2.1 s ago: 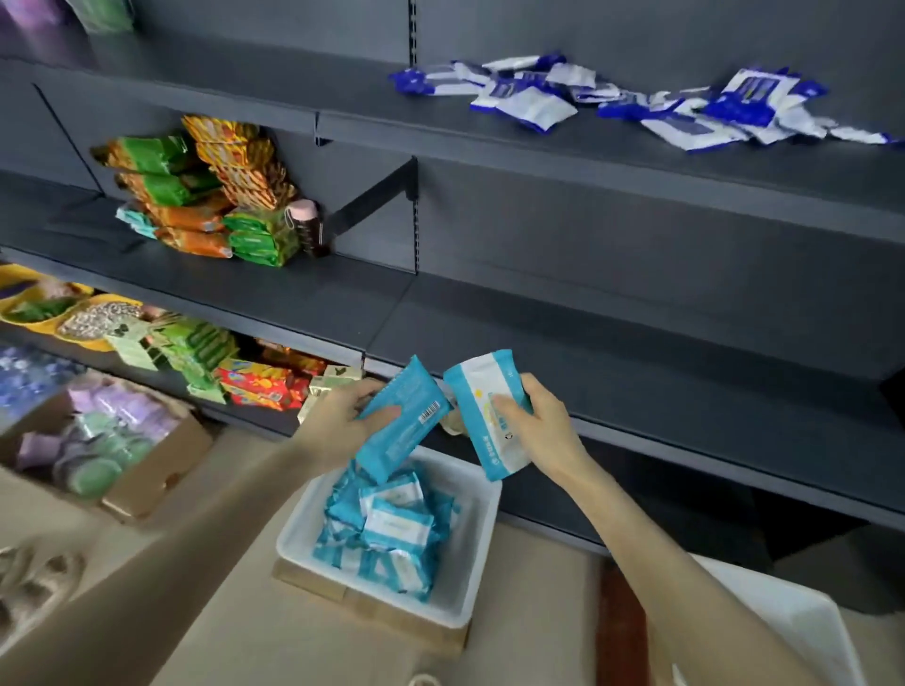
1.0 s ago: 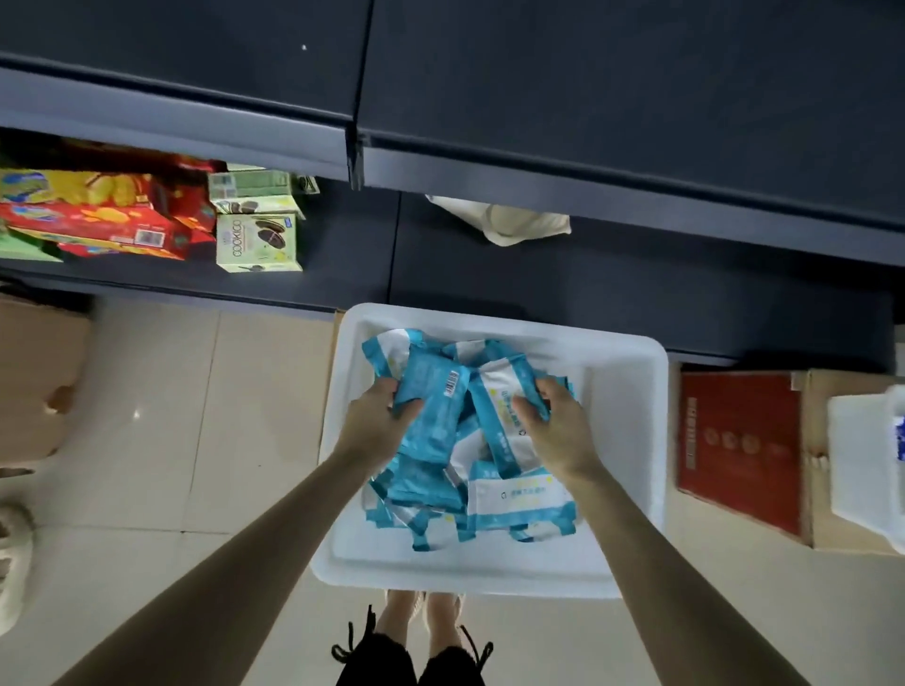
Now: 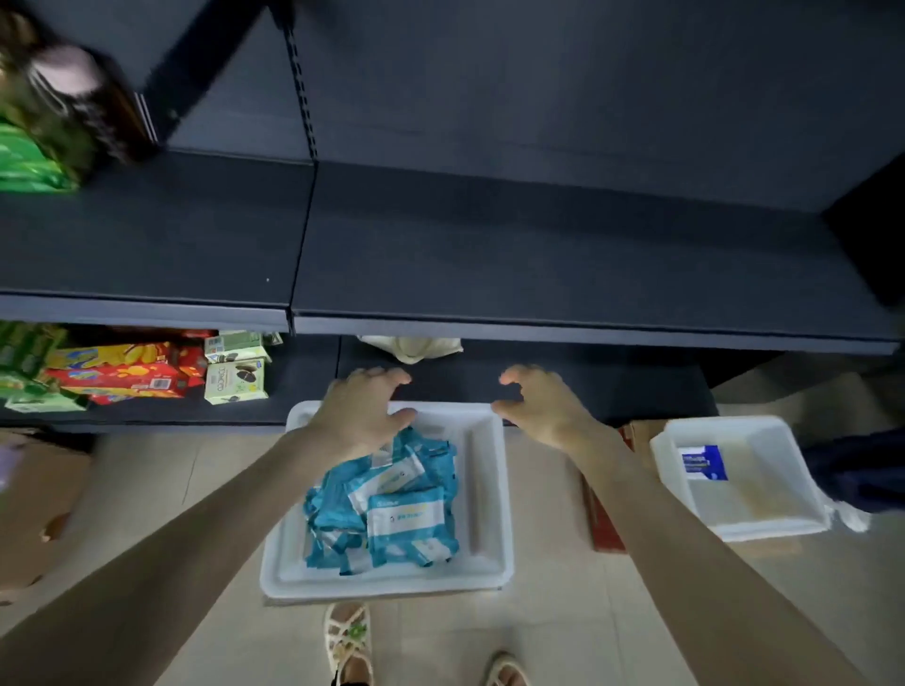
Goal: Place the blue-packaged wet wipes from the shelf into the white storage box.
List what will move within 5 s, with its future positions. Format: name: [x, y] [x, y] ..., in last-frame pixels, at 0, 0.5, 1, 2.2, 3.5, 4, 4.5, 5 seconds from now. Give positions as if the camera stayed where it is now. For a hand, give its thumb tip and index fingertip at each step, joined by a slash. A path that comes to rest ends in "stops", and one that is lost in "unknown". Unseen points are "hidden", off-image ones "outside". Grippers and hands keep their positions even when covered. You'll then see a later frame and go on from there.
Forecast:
blue wet wipes pack: outside outside outside outside outside [839, 427] [723, 479] [702, 483]
blue wet wipes pack: outside outside outside outside outside outside [771, 479] [739, 483]
left hand: [416, 402]/[411, 370] outside outside outside outside [838, 407]/[821, 410] [723, 473]/[715, 473] [705, 484]/[681, 466]
right hand: [494, 398]/[499, 371] outside outside outside outside [883, 407]/[885, 413] [761, 473]/[768, 474] [736, 480]/[738, 475]

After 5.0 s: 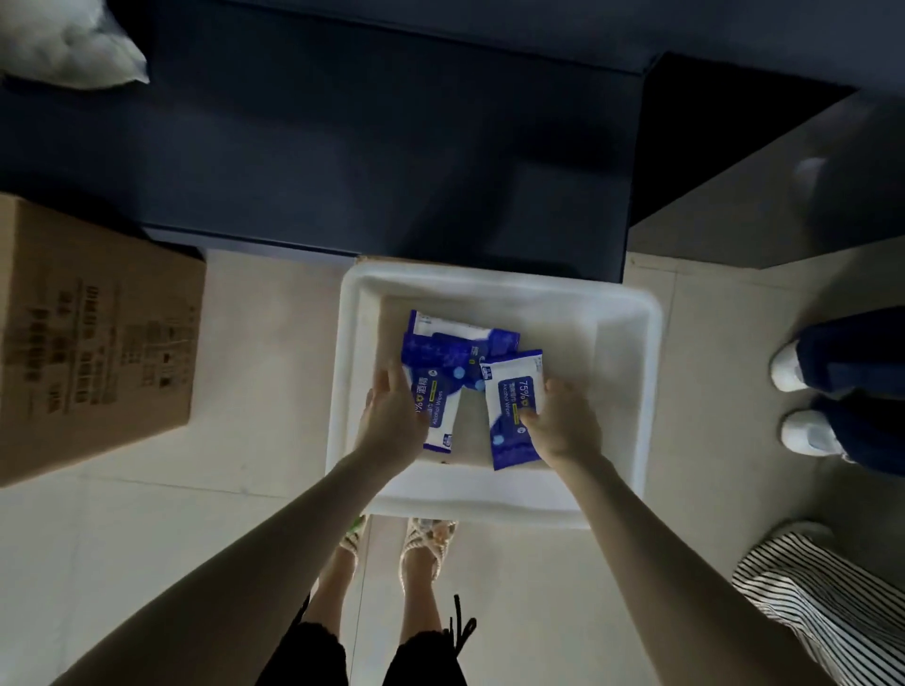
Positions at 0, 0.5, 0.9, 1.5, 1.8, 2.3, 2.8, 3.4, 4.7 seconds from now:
blue wet wipes pack: [431, 396] [419, 454] stops
blue wet wipes pack: [515, 407] [522, 441] stops
left hand: [429, 400]/[408, 359] [322, 418]/[334, 298] unknown
right hand: [518, 401]/[538, 390] [532, 388]/[537, 320] unknown

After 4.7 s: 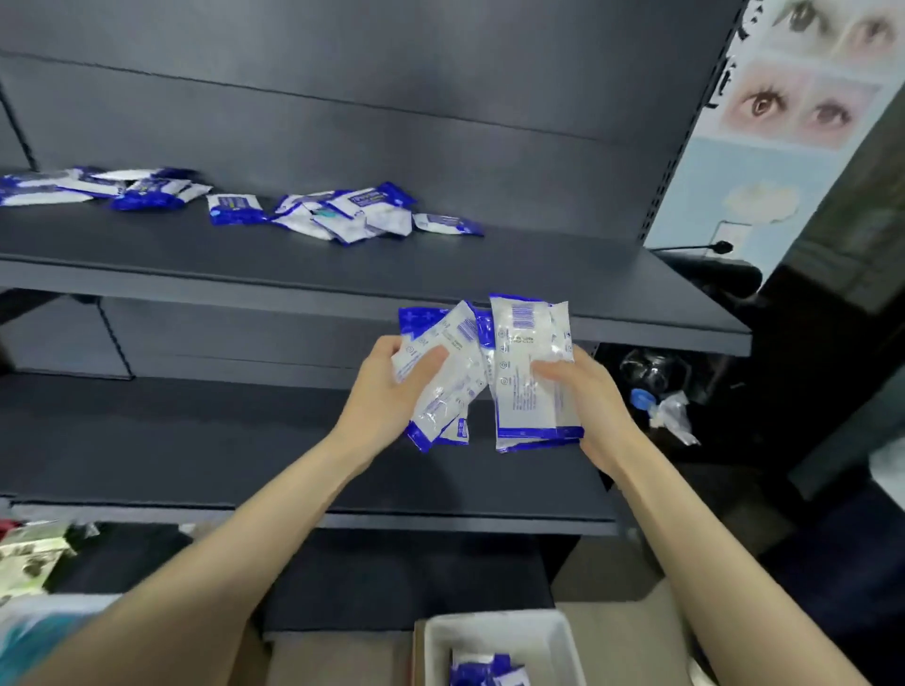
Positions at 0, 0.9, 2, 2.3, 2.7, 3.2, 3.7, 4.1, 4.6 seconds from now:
bunch of blue and white wipes packs: [441, 375] [490, 630] outside outside stops
bunch of blue and white wipes packs: [533, 372] [550, 630] [522, 678] [527, 683] stops
fanned bunch of blue and white wipes packs: [325, 222] [325, 222] [325, 222] [325, 222] [325, 222] [325, 222] [325, 222] [325, 222] [342, 232]
left hand: [439, 344]/[428, 346] [491, 616]/[473, 609] outside/[462, 668] [495, 646]/[484, 627] [456, 526]/[438, 499] [265, 350]/[255, 308] [270, 249]/[269, 219] [320, 213]/[302, 192] [338, 217]/[297, 200]
right hand: [533, 366]/[525, 348] [545, 624]/[553, 613] [527, 678]/[529, 656] [533, 639]/[529, 625] [501, 517]/[491, 493] [346, 354]/[347, 322] [342, 250]/[351, 230] [361, 206]/[379, 196] [351, 186]/[406, 205]

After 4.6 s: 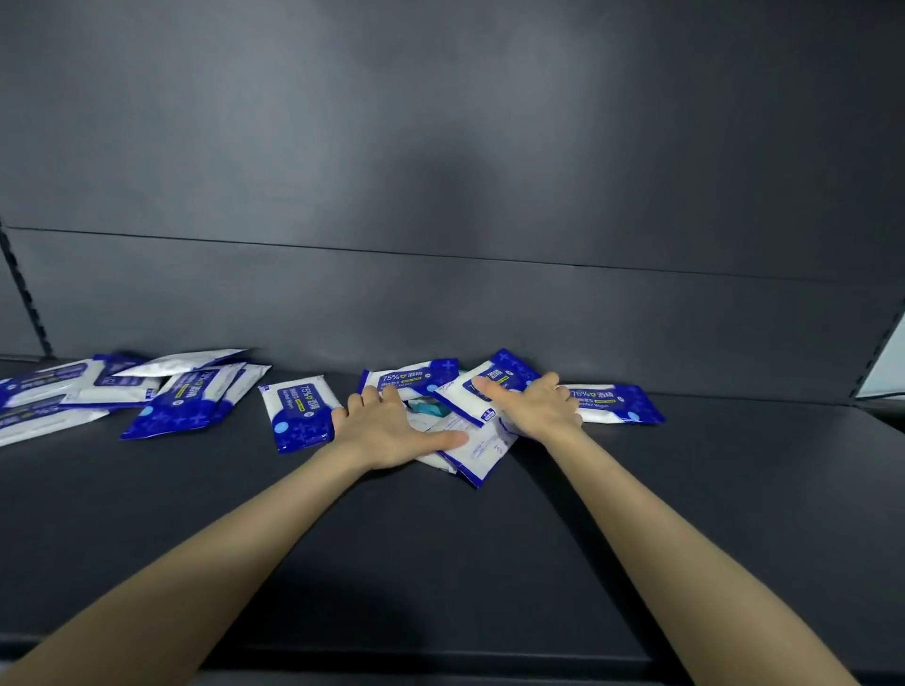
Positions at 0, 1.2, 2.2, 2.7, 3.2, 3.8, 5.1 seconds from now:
fanned bunch of blue and white wipes packs: [461, 443] [406, 425] outside outside outside outside outside
stack of blue wet wipes packs: [492, 392] [486, 425] outside outside outside outside outside
left hand: [465, 433]/[393, 394] [420, 411]/[411, 403] [640, 639]/[589, 577] outside outside outside outside
right hand: [474, 377]/[540, 387] [471, 430]/[508, 378] outside/[806, 597] outside outside outside outside

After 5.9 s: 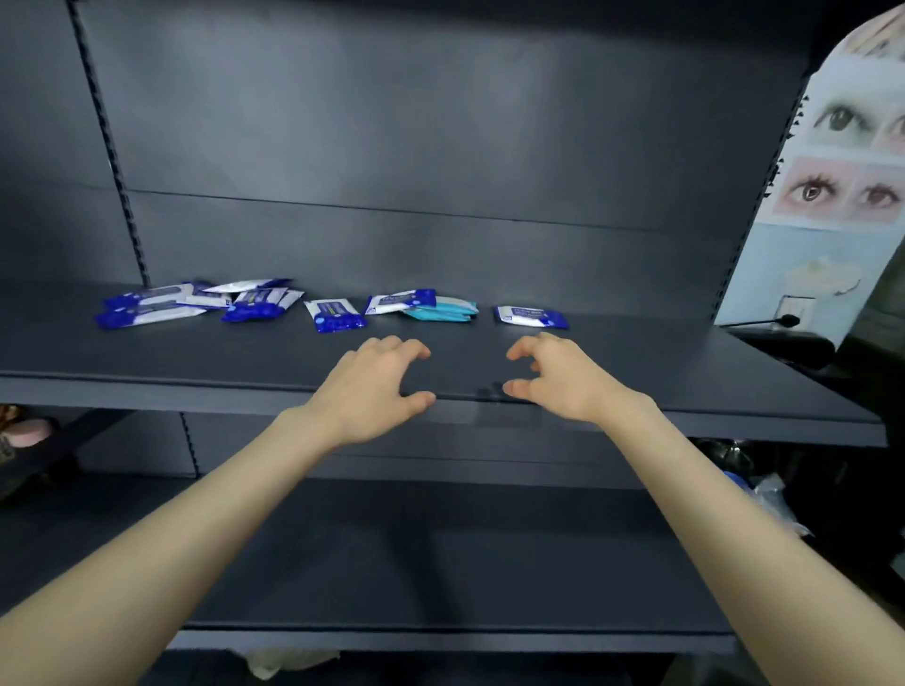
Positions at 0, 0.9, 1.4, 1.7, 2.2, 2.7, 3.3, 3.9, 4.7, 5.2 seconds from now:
pair of teal wet wipes packs: [443, 310] [443, 310] [453, 309] [443, 317] [431, 330] [394, 318] [308, 311] [309, 311] [107, 607] outside
blue wet wipes pack: [530, 317] [530, 317] [522, 319] [508, 322] [509, 331] [475, 312] [394, 309] [415, 318] [232, 594] outside
blue wet wipes pack: [400, 301] [400, 301] [400, 301] [400, 301] [400, 301] [400, 301] [379, 327] [392, 325] [220, 605] hidden
left hand: [434, 390]/[428, 347] [442, 315]/[437, 297] [459, 318]/[451, 305] [454, 303]/[449, 307] [451, 329]/[433, 331] [418, 321]/[413, 318] [330, 298]/[325, 303] [323, 302]/[314, 291] [121, 582]/[124, 554] outside
right hand: [503, 384]/[506, 353] [488, 314]/[496, 304] [492, 315]/[506, 304] [491, 313]/[494, 307] [478, 324]/[501, 320] [453, 303]/[469, 306] [381, 302]/[386, 306] [398, 297]/[411, 295] [226, 549]/[248, 537] outside

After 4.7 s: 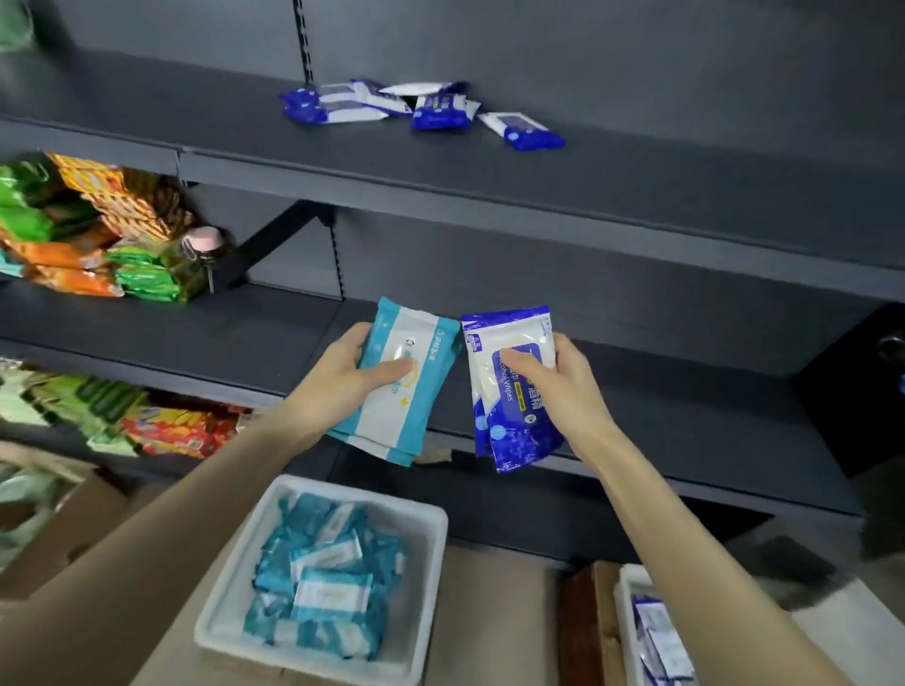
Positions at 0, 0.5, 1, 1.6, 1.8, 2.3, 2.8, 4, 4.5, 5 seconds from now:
pair of teal wet wipes packs: [399, 379] [341, 558] [385, 586] [397, 602] [397, 602] [397, 602] [397, 602] [397, 602] hidden hidden
blue wet wipes pack: [515, 388] [396, 561] [423, 595] [467, 590] [526, 607] [712, 666] [715, 638] [774, 611] hidden hidden
blue wet wipes pack: [488, 396] hidden hidden [451, 577] [511, 585] [699, 629] [705, 607] hidden hidden hidden
left hand: [411, 361]/[403, 338] [347, 538]/[343, 521] [391, 572]/[380, 563] [462, 617]/[453, 609] [507, 615]/[509, 604] [672, 650]/[671, 638] [686, 619]/[672, 604] [730, 572]/[703, 535] [643, 375]/[611, 312] [476, 184]/[454, 135]
right hand: [502, 348]/[516, 342] [401, 536]/[413, 533] [425, 573]/[438, 574] [479, 579]/[474, 575] [532, 602]/[540, 593] [715, 659]/[724, 660] [718, 637]/[731, 650] [766, 567]/[747, 539] [739, 353]/[722, 302] [574, 178]/[572, 140]

